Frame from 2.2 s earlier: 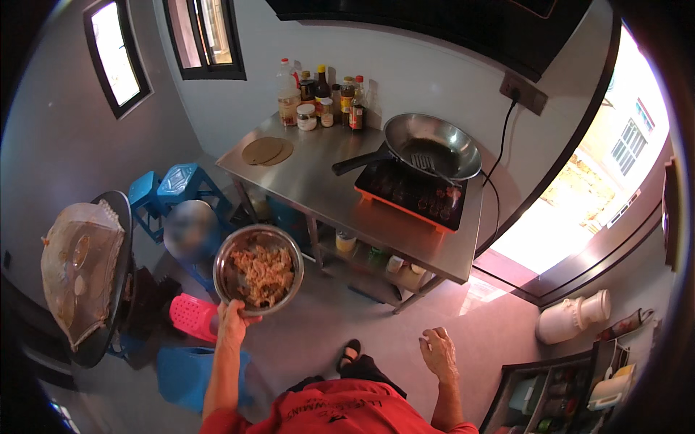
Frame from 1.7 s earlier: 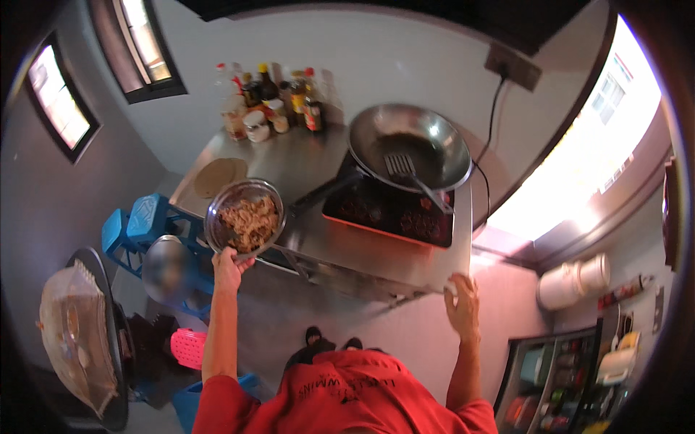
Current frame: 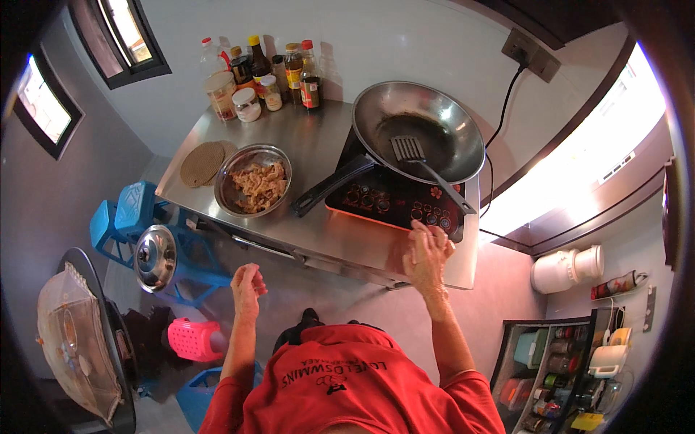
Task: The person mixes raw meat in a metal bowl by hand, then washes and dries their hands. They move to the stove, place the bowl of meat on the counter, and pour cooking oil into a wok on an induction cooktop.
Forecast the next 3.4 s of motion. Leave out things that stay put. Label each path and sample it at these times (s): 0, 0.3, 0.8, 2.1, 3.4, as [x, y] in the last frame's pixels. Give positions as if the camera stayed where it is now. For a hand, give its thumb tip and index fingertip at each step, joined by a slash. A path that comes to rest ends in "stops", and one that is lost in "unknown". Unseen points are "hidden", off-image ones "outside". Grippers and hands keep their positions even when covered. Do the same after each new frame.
left hand: [252, 267]/[256, 269] [259, 283]/[261, 283] [244, 288]/[246, 288] [235, 279]/[236, 279] [236, 297]/[232, 287]
right hand: [412, 252]/[413, 234] [391, 242]/[387, 224] [387, 234]/[384, 221] [354, 289]/[353, 280] [386, 244]/[385, 231]

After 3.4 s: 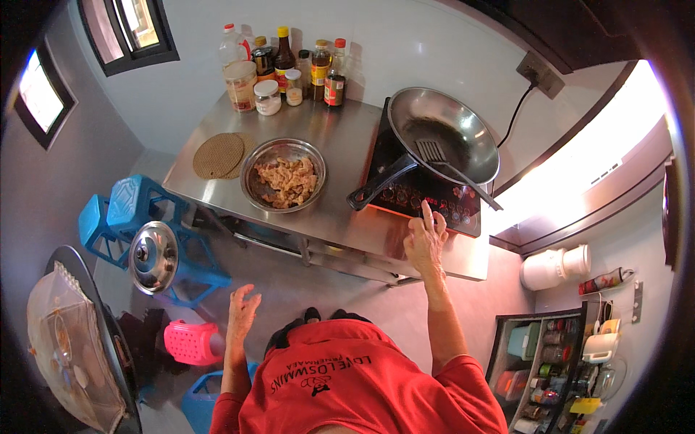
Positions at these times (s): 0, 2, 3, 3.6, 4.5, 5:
clear plastic cooking oil bottle: [235, 53] [229, 62] [216, 67] [175, 66] [185, 181] [191, 234]
red oil bottle cap: [228, 27] [226, 34] [205, 34] [156, 28] [134, 116] [138, 173]
slotted metal spatula: [452, 169] [452, 169] [447, 165] [526, 215] [507, 244] [526, 208]
left hand: [259, 297]/[251, 287] [251, 58]/[252, 58] [214, 57]/[211, 62] [163, 56]/[161, 62] [143, 172]/[143, 171] [158, 233]/[161, 235]
right hand: [413, 239]/[413, 227] [414, 313]/[419, 307] [485, 210]/[490, 197] [502, 267]/[496, 272] [482, 289]/[484, 292] [502, 270]/[503, 268]

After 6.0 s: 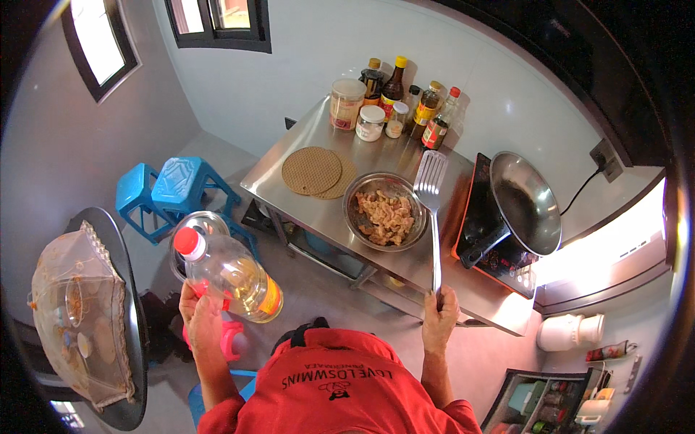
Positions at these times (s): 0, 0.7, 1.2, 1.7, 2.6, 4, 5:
clear plastic cooking oil bottle: [236, 278] [248, 286] [229, 300] [243, 298] [296, 307] [506, 137] [527, 143]
red oil bottle cap: [186, 240] [234, 260] [227, 269] [260, 262] [369, 299] [572, 343] [562, 353]
slotted metal spatula: [433, 219] [343, 195] [318, 170] stops
left hand: [205, 295]/[202, 279] [233, 305]/[226, 297] [230, 319]/[222, 312] [251, 311]/[245, 308] [288, 317]/[275, 301] [514, 172]/[506, 154] [539, 173]/[532, 154]
right hand: [429, 293]/[435, 294] [334, 256]/[342, 257] [323, 206]/[332, 202] [296, 238]/[296, 218] [366, 311]/[368, 286] [570, 346]/[573, 338] [559, 354]/[565, 348]

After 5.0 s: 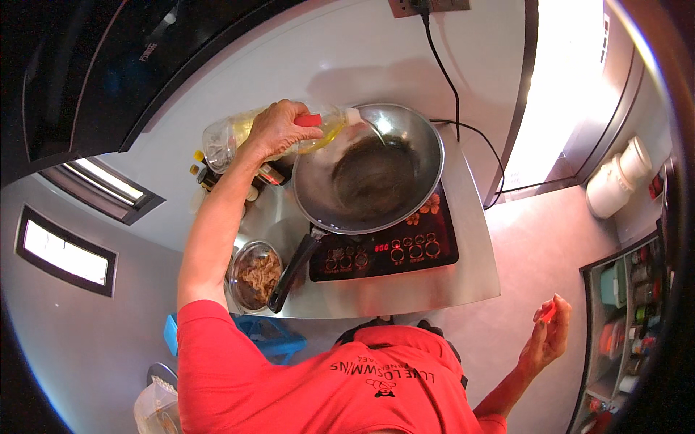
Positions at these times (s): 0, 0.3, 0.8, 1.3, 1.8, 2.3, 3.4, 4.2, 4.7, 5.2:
clear plastic cooking oil bottle: [271, 135] [241, 139] [240, 162] [246, 131] [245, 147] [243, 146] [262, 96] [262, 96] [256, 104] [249, 112]
red oil bottle cap: [548, 312] [542, 310] [535, 295] [532, 309] [527, 302] [525, 300] [528, 310] stops
left hand: [320, 136]/[303, 125] [288, 135]/[272, 125] [285, 178]/[271, 165] [305, 132]/[287, 120] [304, 159]/[286, 147] [299, 175]/[287, 160] [313, 145]/[306, 150] [310, 145]/[304, 153] [308, 156]/[302, 153] [302, 163]/[296, 155]
right hand: [541, 320]/[555, 299] [536, 319]/[550, 298] [528, 305]/[541, 282] [525, 316]/[538, 295] [521, 309]/[533, 288] [519, 307]/[530, 286] [522, 316]/[534, 296] stops

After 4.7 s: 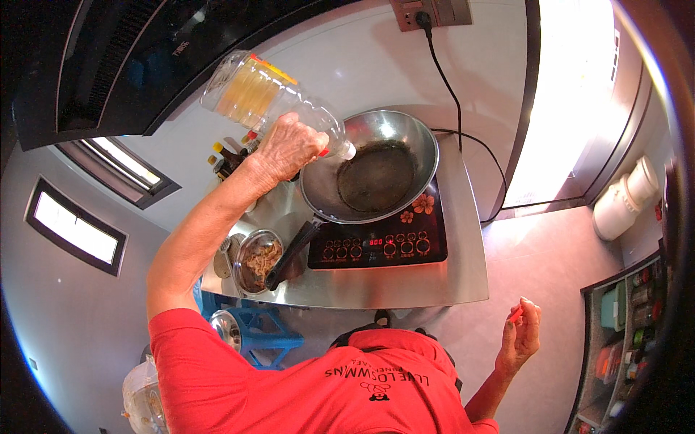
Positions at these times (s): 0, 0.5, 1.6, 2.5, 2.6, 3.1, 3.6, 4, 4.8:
clear plastic cooking oil bottle: [273, 102] [266, 108] [269, 111] [278, 107] [278, 107] [291, 130] [286, 138] [283, 137] [297, 124]
red oil bottle cap: [515, 315] [514, 316] [511, 319] [512, 315] [512, 314] [490, 307] [389, 289] [399, 289] [451, 308]
left hand: [315, 151]/[308, 147] [308, 157]/[303, 149] [314, 160]/[306, 153] [318, 157]/[313, 147] [321, 156]/[315, 145] [330, 172]/[326, 163] [328, 176]/[324, 164] [325, 172]/[319, 160] [332, 168]/[328, 159]
right hand: [508, 321]/[522, 302] [507, 322]/[522, 303] [504, 325]/[518, 306] [505, 320]/[520, 301] [505, 320]/[520, 301] [480, 317]/[489, 295] [393, 294]/[392, 285] [399, 295]/[402, 286] [449, 315]/[450, 301]

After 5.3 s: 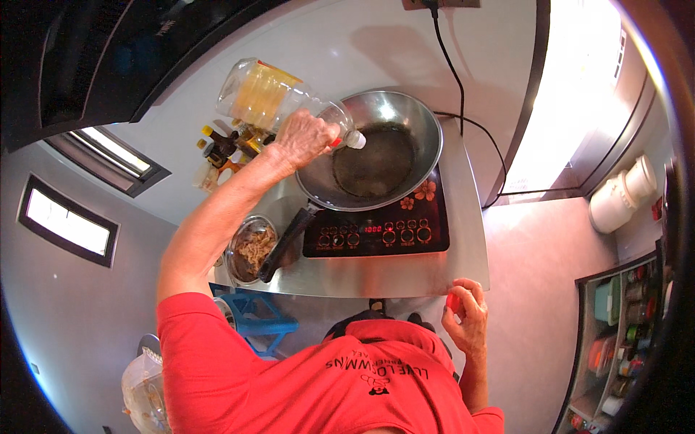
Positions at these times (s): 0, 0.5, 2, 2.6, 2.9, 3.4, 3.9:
clear plastic cooking oil bottle: [285, 103] [294, 115] [272, 113] [288, 119] [291, 120] [277, 145] [266, 160]
red oil bottle cap: [452, 302] [451, 304] [457, 300] [457, 299] [459, 297] [458, 277] [362, 110]
left hand: [324, 149]/[321, 139] [332, 158]/[327, 151] [322, 148]/[312, 137] [335, 156]/[326, 145] [331, 160]/[322, 149] [321, 151]/[310, 138] [281, 137]/[277, 133]
right hand: [450, 308]/[453, 293] [450, 312]/[451, 295] [457, 307]/[458, 288] [457, 306]/[459, 287] [457, 305]/[459, 286] [455, 286]/[458, 266] [364, 129]/[363, 105]

